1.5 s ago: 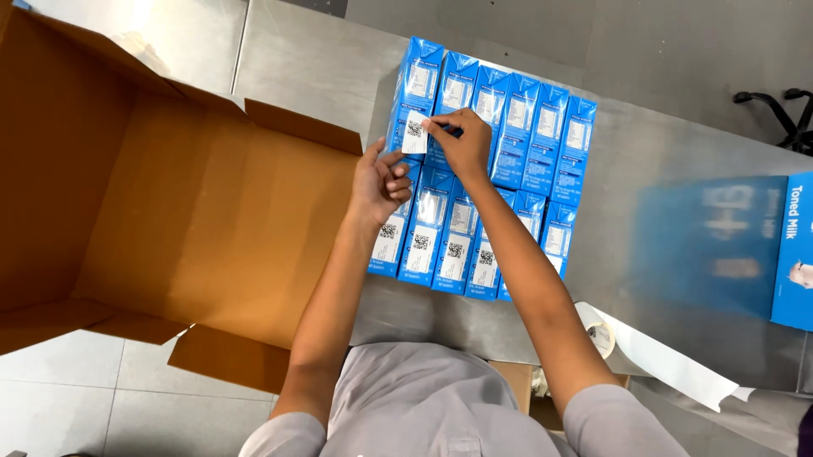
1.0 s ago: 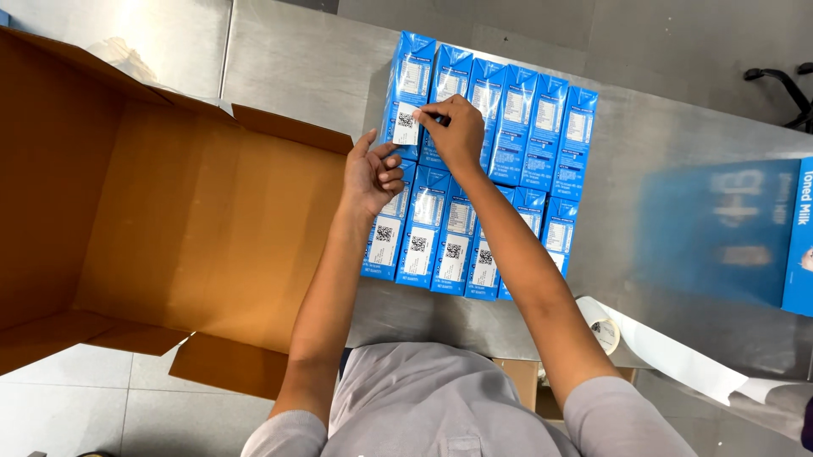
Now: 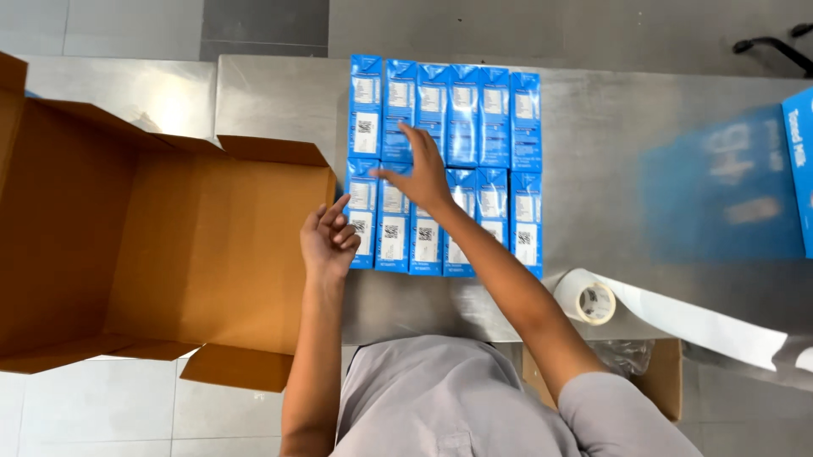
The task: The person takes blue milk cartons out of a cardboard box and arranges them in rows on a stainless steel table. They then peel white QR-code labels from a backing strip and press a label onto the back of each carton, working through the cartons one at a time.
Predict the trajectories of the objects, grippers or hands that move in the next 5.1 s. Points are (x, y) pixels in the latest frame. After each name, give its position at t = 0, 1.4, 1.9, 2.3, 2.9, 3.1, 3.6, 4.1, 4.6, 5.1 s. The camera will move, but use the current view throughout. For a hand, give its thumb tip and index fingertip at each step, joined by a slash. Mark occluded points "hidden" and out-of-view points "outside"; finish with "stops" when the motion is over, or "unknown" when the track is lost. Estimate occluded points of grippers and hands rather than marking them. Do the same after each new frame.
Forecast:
label roll with trailing white backing strip: (589, 300) (572, 321) (587, 324) (587, 326) (601, 315) stops
white QR-code label: hidden hidden hidden hidden (775, 312) (689, 279) (486, 236) (417, 153) (406, 137) (409, 139)
left hand: (322, 206)/(347, 196) (620, 289)/(616, 283) (629, 286)/(627, 282) (616, 285)/(620, 281) (651, 282)/(645, 261) (650, 283)/(644, 285) (478, 241)/(480, 241) (385, 164)/(412, 173) (375, 149)/(397, 162) (377, 149)/(396, 164)
right hand: (371, 175)/(402, 124) (668, 289)/(678, 286) (648, 291)/(651, 283) (641, 292)/(645, 285) (768, 327)/(766, 324) (660, 304)/(673, 302) (511, 220)/(500, 220) (424, 143)/(428, 138) (415, 130)/(420, 130) (411, 128)/(434, 110)

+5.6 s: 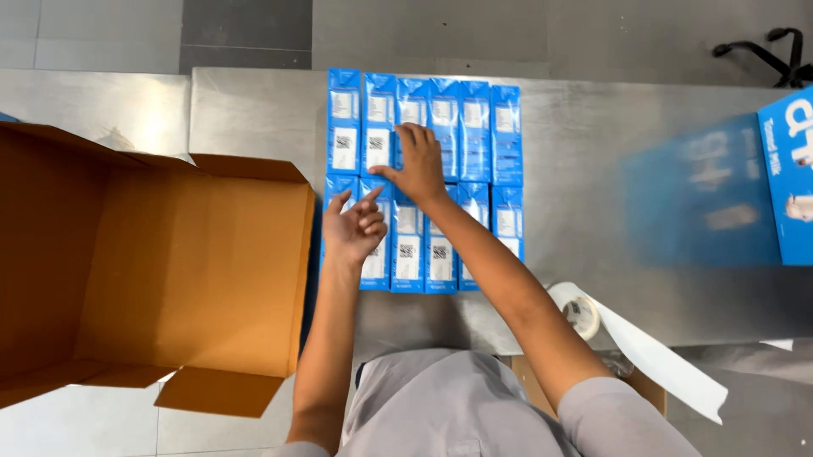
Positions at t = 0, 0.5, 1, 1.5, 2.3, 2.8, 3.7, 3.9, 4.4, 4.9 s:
label roll with trailing white backing strip: (577, 314) (581, 320) (582, 335) (555, 334) (559, 332) (549, 326) (578, 314) stops
white QR-code label: hidden hidden hidden hidden hidden (638, 297) (496, 263) (468, 248) (421, 175) (416, 155)
left hand: (349, 191)/(379, 187) (490, 271)/(506, 275) (601, 338)/(607, 317) (583, 303)/(578, 297) (570, 290)/(568, 286) (573, 273)/(573, 270) (486, 270)/(486, 271) (459, 257)/(459, 259) (397, 191)/(418, 194) (391, 173)/(413, 175)
right hand: (368, 173)/(398, 127) (558, 320)/(571, 311) (607, 343)/(608, 332) (607, 315)/(609, 308) (594, 302)/(596, 293) (648, 301)/(643, 300) (522, 251)/(507, 254) (486, 229)/(480, 230) (427, 161)/(430, 155) (423, 143)/(428, 141)

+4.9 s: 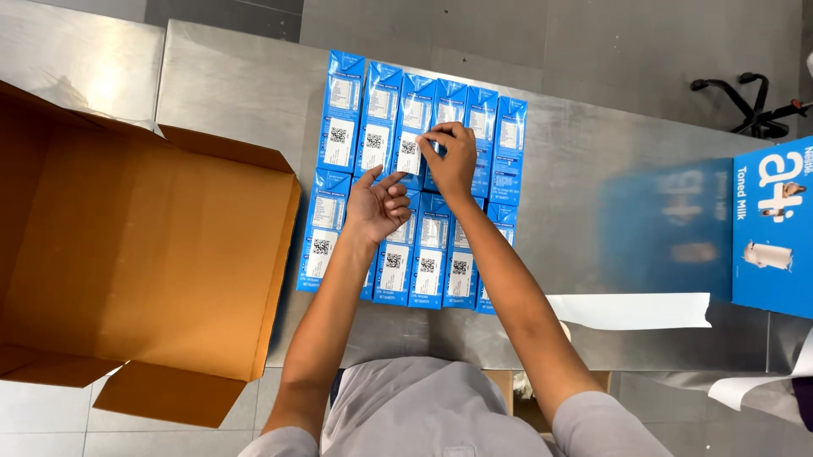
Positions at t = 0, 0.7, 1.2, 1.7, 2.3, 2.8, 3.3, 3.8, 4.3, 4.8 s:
label roll with trailing white backing strip: (558, 325) (558, 325) (558, 325) (533, 349) (545, 351) (551, 352) (554, 348) (530, 332) stops
white QR-code label: (409, 152) (399, 166) stops
white QR-code label: hidden hidden hidden hidden hidden hidden (638, 326) (555, 309) (466, 232) (432, 163)
left hand: (380, 168)/(402, 173) (384, 194)/(413, 200) (521, 309)/(529, 310) (565, 334)/(568, 318) (562, 315)/(561, 309) (573, 318)/(572, 313) (576, 306)/(574, 292) (548, 308)/(544, 305) (443, 240)/(453, 237) (391, 170)/(422, 172)
right hand: (417, 140)/(422, 138) (399, 176)/(440, 133) (580, 335)/(591, 335) (581, 313)/(574, 320) (586, 329)/(589, 318) (588, 329)/(592, 320) (651, 337)/(647, 332) (560, 349)/(577, 340) (487, 222)/(486, 219) (445, 148)/(448, 146)

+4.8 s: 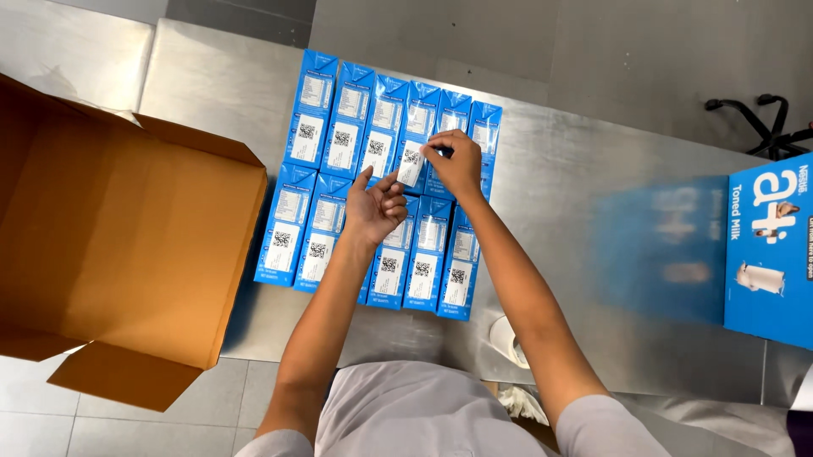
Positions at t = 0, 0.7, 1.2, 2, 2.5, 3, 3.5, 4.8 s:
label roll with trailing white backing strip: (508, 338) (508, 338) (516, 345) (527, 356) (518, 354) (528, 359) (534, 358) (518, 346)
left hand: (369, 168)/(400, 171) (351, 180)/(374, 176) (368, 248)/(387, 240) (564, 355)/(571, 339) (532, 326)/(527, 317) (542, 324)/(542, 313) (549, 327)/(550, 317) (483, 294)/(480, 296)
right hand: (423, 148)/(426, 146) (415, 145)/(428, 129) (406, 209)/(442, 155) (582, 357)/(581, 349) (552, 337)/(555, 325) (556, 337)/(559, 327) (564, 339)/(564, 332) (504, 276)/(496, 274)

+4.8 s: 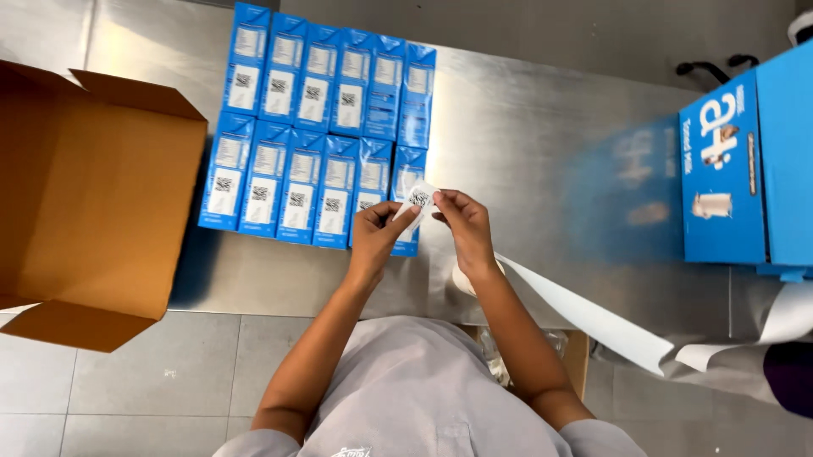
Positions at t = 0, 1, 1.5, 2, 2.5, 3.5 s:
label roll with trailing white backing strip: (467, 277) (467, 277) (467, 277) (495, 276) (484, 284) (475, 280)
white QR-code label: (415, 204) (390, 111) (386, 115) (397, 127) stops
left hand: (415, 210)/(414, 215) (359, 124)/(372, 134) (353, 141)/(384, 144) (435, 217)/(452, 226) (515, 272)/(513, 254) (531, 232)/(530, 229)
right hand: (439, 197)/(432, 197) (393, 103)/(403, 97) (375, 124)/(417, 78) (500, 279)/(509, 274) (532, 273)/(527, 269) (515, 291)/(515, 296)

